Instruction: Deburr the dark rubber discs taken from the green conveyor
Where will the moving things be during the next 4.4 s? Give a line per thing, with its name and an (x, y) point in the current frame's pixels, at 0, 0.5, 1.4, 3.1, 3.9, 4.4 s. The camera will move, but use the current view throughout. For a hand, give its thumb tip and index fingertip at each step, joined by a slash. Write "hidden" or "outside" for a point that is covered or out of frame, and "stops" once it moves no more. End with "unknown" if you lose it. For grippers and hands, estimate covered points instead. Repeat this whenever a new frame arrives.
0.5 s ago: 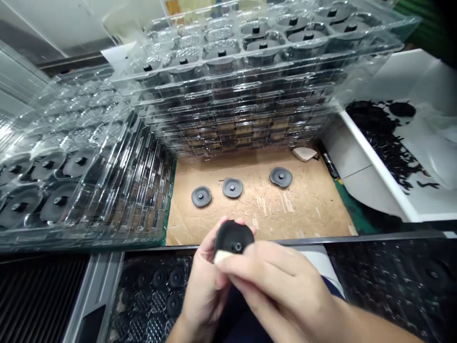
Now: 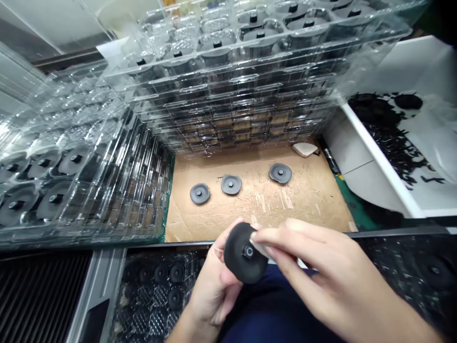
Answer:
dark rubber disc: (246, 252) (260, 287) (241, 247) hidden (238, 248) hidden
cream triangular deburring pad: (260, 247) (252, 251) (237, 260) (224, 235) (269, 201) (214, 236)
left hand: (233, 275)/(242, 223) (254, 262)/(261, 263) (234, 258)/(240, 225) unknown
right hand: (264, 251)/(246, 251) (249, 268)/(230, 279) (266, 246)/(233, 249) (252, 228)/(230, 234) (268, 205)/(260, 196) (247, 233)/(225, 240)

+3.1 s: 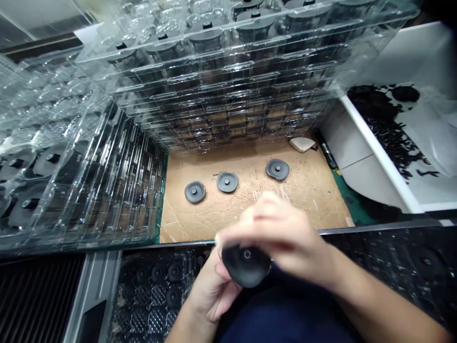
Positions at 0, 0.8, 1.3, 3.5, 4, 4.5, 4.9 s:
dark rubber disc: hidden (236, 252) hidden (238, 261) (239, 253) (240, 247) (235, 240)
cream triangular deburring pad: (220, 240) (268, 199) (210, 241) (259, 223) (254, 217) (246, 208) (259, 226)
right hand: (251, 232)/(227, 237) (267, 203)/(259, 193) (246, 236)/(221, 244) (262, 223)/(252, 216) (248, 263)/(223, 262) (260, 211)/(237, 210) (261, 224)/(251, 219)

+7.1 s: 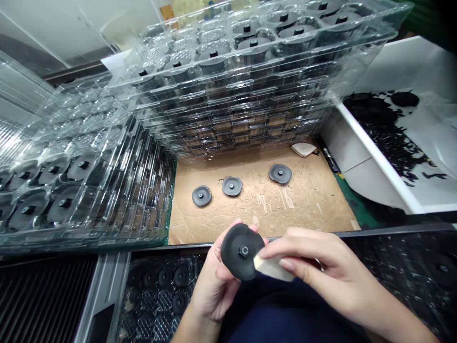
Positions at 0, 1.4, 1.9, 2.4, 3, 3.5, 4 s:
dark rubber disc: (243, 252) hidden hidden (242, 243) (236, 236) (240, 246) hidden
cream triangular deburring pad: (273, 268) (211, 228) (247, 213) (267, 205) (232, 256) (259, 233) hidden
right hand: (273, 255)/(255, 259) (240, 246)/(219, 235) (241, 248)/(220, 258) (269, 209)/(257, 203) (237, 252)/(219, 247) (267, 243)/(247, 236) (239, 241)/(219, 252)

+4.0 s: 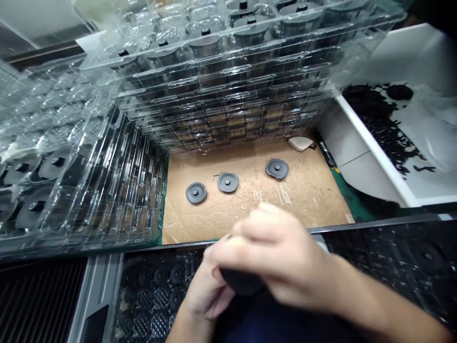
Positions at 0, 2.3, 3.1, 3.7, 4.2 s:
dark rubber disc: hidden hidden (242, 250) (243, 276) (249, 238)
right hand: (240, 245)/(218, 257) (244, 240)/(223, 251) (266, 230)/(253, 230) (259, 294)/(251, 283) (259, 214)/(249, 216)

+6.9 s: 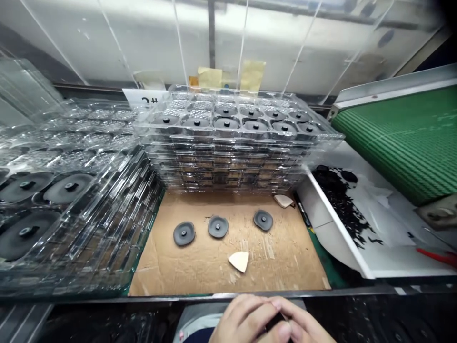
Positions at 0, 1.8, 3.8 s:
dark rubber disc: (275, 322) outside (237, 320)
left hand: (265, 339)/(280, 316) (232, 319)/(241, 293) (224, 298)/(237, 271)
right hand: (284, 322)/(254, 309) (230, 306)/(205, 315) (245, 282)/(227, 292)

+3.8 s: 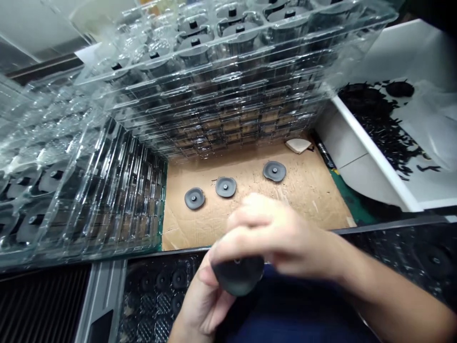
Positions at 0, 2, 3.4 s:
dark rubber disc: (239, 270) (227, 245) hidden
left hand: (222, 253)/(238, 226) (229, 262)/(221, 221) unknown
right hand: (235, 239)/(219, 249) (247, 250)/(222, 234) (234, 288)/(214, 294)

